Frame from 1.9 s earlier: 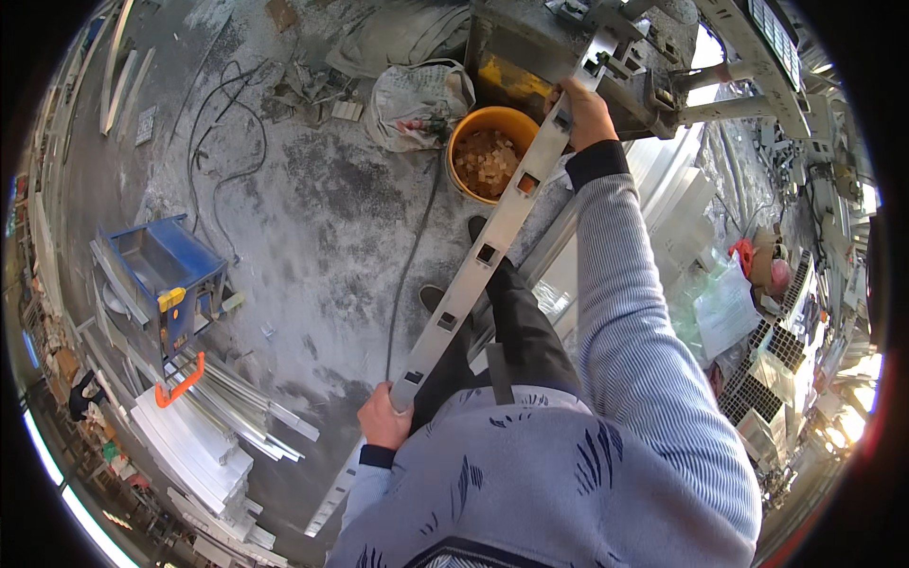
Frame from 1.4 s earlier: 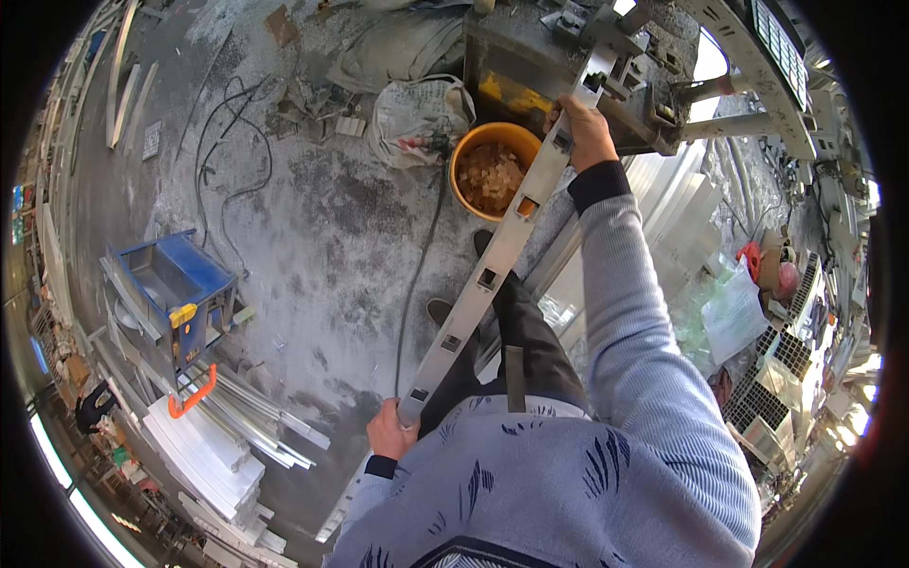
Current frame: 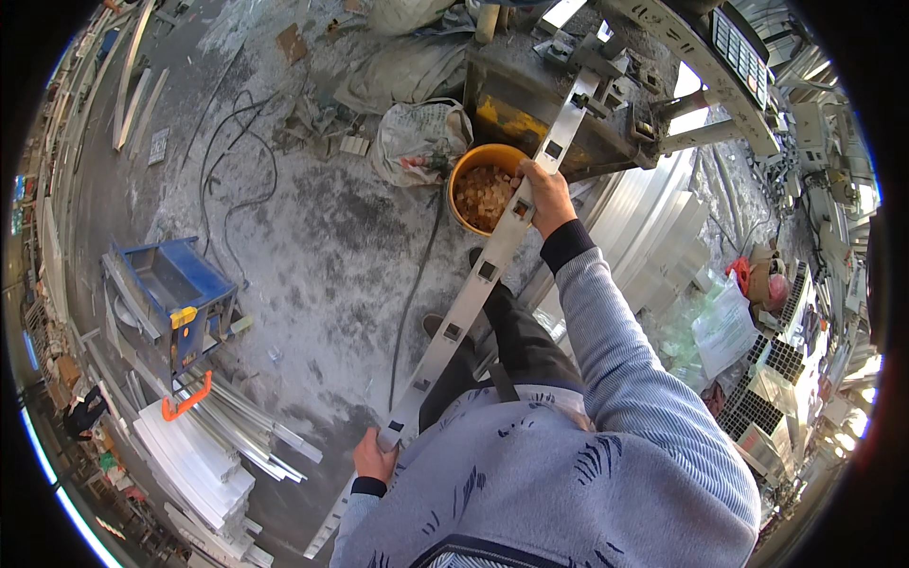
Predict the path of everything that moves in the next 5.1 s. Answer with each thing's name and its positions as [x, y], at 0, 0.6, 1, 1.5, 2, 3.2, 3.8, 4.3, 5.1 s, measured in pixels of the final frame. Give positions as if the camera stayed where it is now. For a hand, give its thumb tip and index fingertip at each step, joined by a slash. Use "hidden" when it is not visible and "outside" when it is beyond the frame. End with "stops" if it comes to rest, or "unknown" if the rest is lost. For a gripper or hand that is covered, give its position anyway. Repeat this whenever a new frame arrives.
aluminium tube with square holes: [445, 345] [445, 336] [443, 338] [448, 334] [452, 333] [452, 334] [448, 337] [416, 360] [413, 289]
left hand: [394, 444]/[380, 432] [394, 445]/[379, 435] [392, 446]/[375, 436] [396, 445]/[378, 437] [396, 444]/[379, 436] [396, 444]/[378, 436] [395, 445]/[379, 436] [356, 502]/[339, 491] [350, 448]/[332, 435]
right hand: [524, 162]/[521, 170] [638, 152]/[648, 138] [637, 153]/[644, 127] [617, 154]/[631, 127] [551, 114]/[547, 122] [548, 113]/[546, 119] [550, 110]/[547, 117] [453, 252]/[455, 248] [490, 107]/[537, 93]

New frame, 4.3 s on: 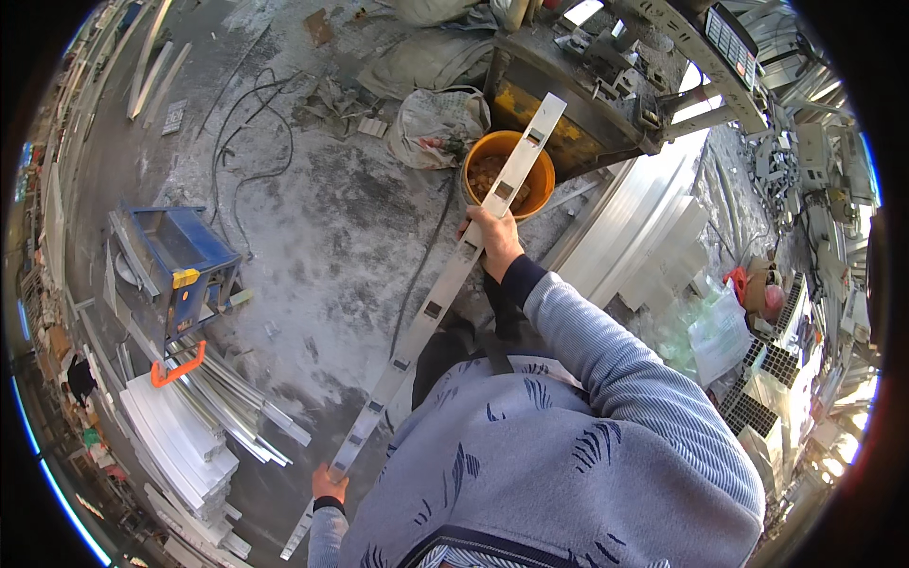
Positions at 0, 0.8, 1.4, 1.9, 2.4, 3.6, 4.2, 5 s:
aluminium tube with square holes: [423, 324] [437, 230] [491, 109] [537, 35] [528, 39] [348, 374] [108, 450] [257, 515]
left hand: [346, 480]/[329, 467] [347, 417]/[328, 403] [387, 322]/[378, 298] [540, 26]/[524, 43] [440, 152]/[406, 127] [325, 512]/[314, 505] [265, 488]/[248, 487] [260, 512]/[259, 491]
right hand: [473, 208]/[474, 208] [527, 60]/[562, 60] [550, 110]/[553, 101] [428, 237]/[416, 208] outside [333, 379]/[321, 366] [244, 438]/[181, 411] [361, 332]/[345, 323]

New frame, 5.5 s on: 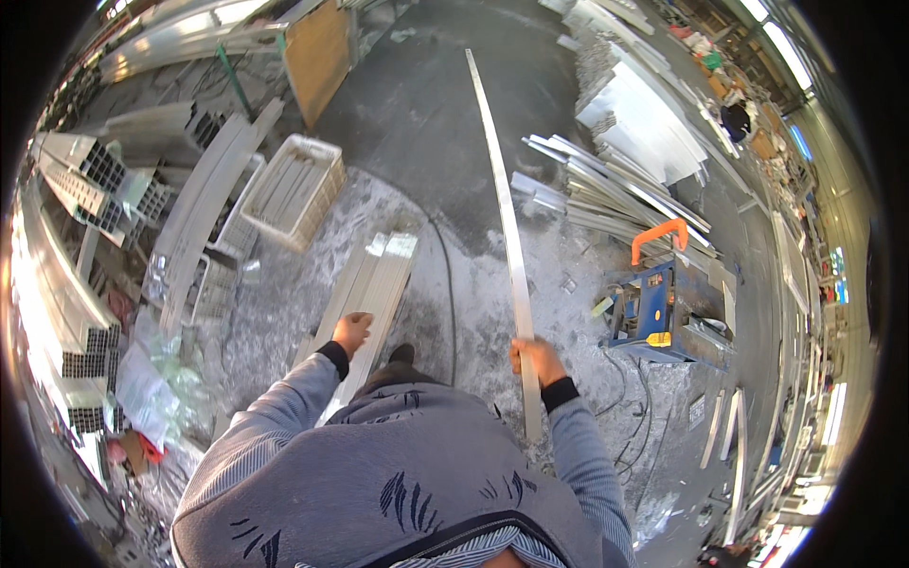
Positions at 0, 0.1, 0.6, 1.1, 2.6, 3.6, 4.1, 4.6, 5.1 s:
aluminium tube with square holes: [513, 256] [496, 233] [459, 194] [464, 163] [361, 283] [388, 249] [218, 219] [96, 129] [60, 199]
left hand: [372, 317]/[370, 316] [348, 331]/[347, 332] [320, 343]/[319, 343] [328, 380]/[326, 381] [346, 408]/[328, 401] [378, 422]/[358, 425] [300, 354]/[279, 360] [291, 424]/[276, 426] [380, 446]/[383, 449]
right hand: [515, 340]/[513, 346] [506, 311]/[500, 322] [468, 220]/[457, 228] [477, 186]/[457, 193] [359, 297]/[360, 303] [379, 251]/[383, 250] [247, 305]/[227, 270] [196, 260]/[189, 218] [117, 222]/[118, 210]

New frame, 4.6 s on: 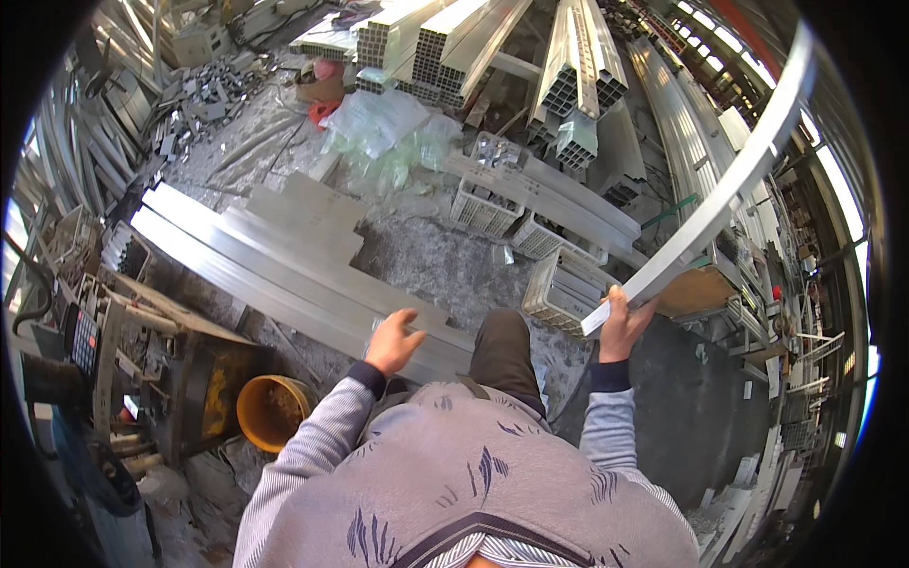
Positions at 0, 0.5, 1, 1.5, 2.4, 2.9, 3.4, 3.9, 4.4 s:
aluminium tube with square holes: [727, 199] [628, 85] [596, 53] [590, 57] [584, 59] [583, 56] [574, 53] hidden hidden
left hand: [423, 337]/[414, 316] [358, 397]/[352, 398] [401, 377]/[393, 382] [417, 370]/[409, 375] [426, 376]/[418, 379] [431, 370]/[422, 370] [450, 370]/[442, 373] [455, 409]/[437, 416] [464, 421]/[437, 430]
right hand: [616, 288]/[642, 276] [607, 158]/[612, 156] [594, 107]/[595, 107] [589, 114]/[592, 114] [582, 109]/[594, 110] [584, 111]/[591, 112] [572, 113]/[585, 102] [474, 290]/[469, 283] [412, 316]/[408, 307]

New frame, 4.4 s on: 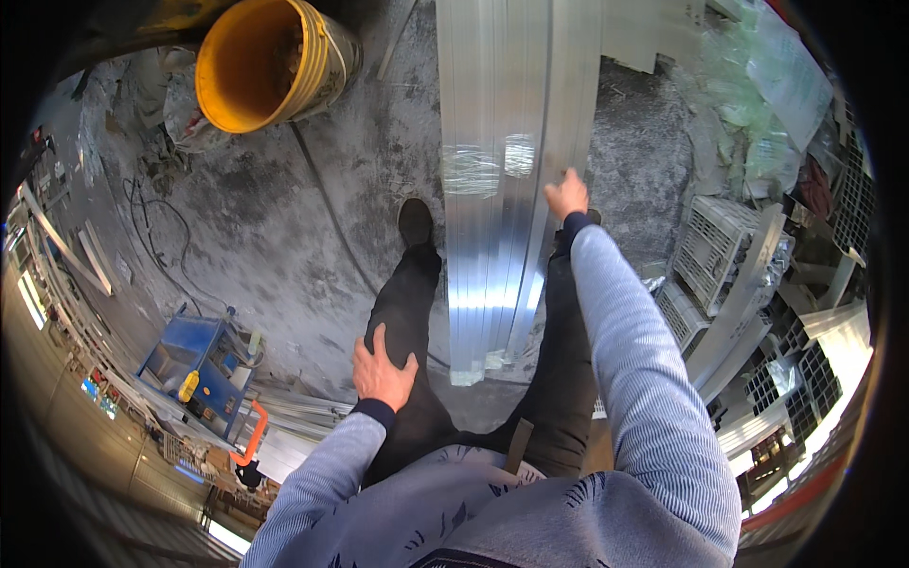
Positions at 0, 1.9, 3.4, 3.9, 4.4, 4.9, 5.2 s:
plain aluminium tube: [571, 128] [748, 95] [314, 403] [259, 364] [266, 300] [235, 254] [218, 269]
left hand: [409, 359]/[379, 325] [428, 365]/[382, 338] [351, 466]/[340, 459] [328, 448]/[315, 442] [363, 433]/[354, 430] [351, 401]/[342, 399] [339, 408]/[331, 404]

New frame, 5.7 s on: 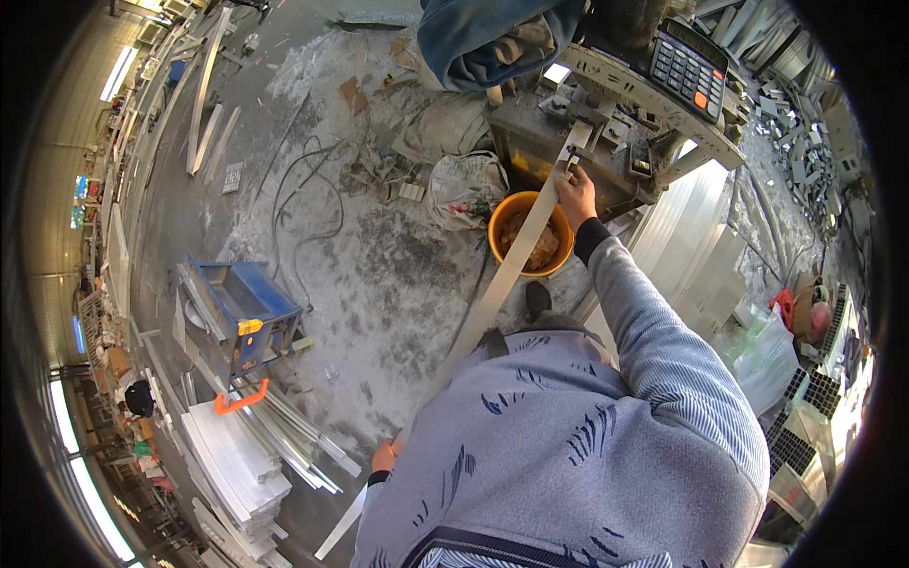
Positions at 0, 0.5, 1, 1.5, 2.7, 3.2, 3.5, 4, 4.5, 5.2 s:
plain aluminium tube: [472, 329] [474, 333] [474, 334] [478, 333] [473, 342] [537, 232] [511, 274] [463, 352] [458, 359] [481, 302]
left hand: [406, 446]/[393, 440] [411, 457]/[389, 455] [408, 464]/[388, 460] [409, 462]/[392, 458] [467, 368]/[458, 358] [532, 251]/[523, 241] [513, 303]/[495, 285] [410, 449]/[398, 444] [425, 432]/[410, 429] [439, 366]/[433, 360]
right hand: [557, 177]/[558, 164] [561, 181]/[562, 167] [562, 179]/[564, 167] [565, 175]/[570, 165] [579, 143]/[595, 145] [576, 142]/[589, 143] [574, 141]/[587, 141] [576, 133]/[589, 130] [583, 135]/[589, 130] [562, 144]/[574, 145]

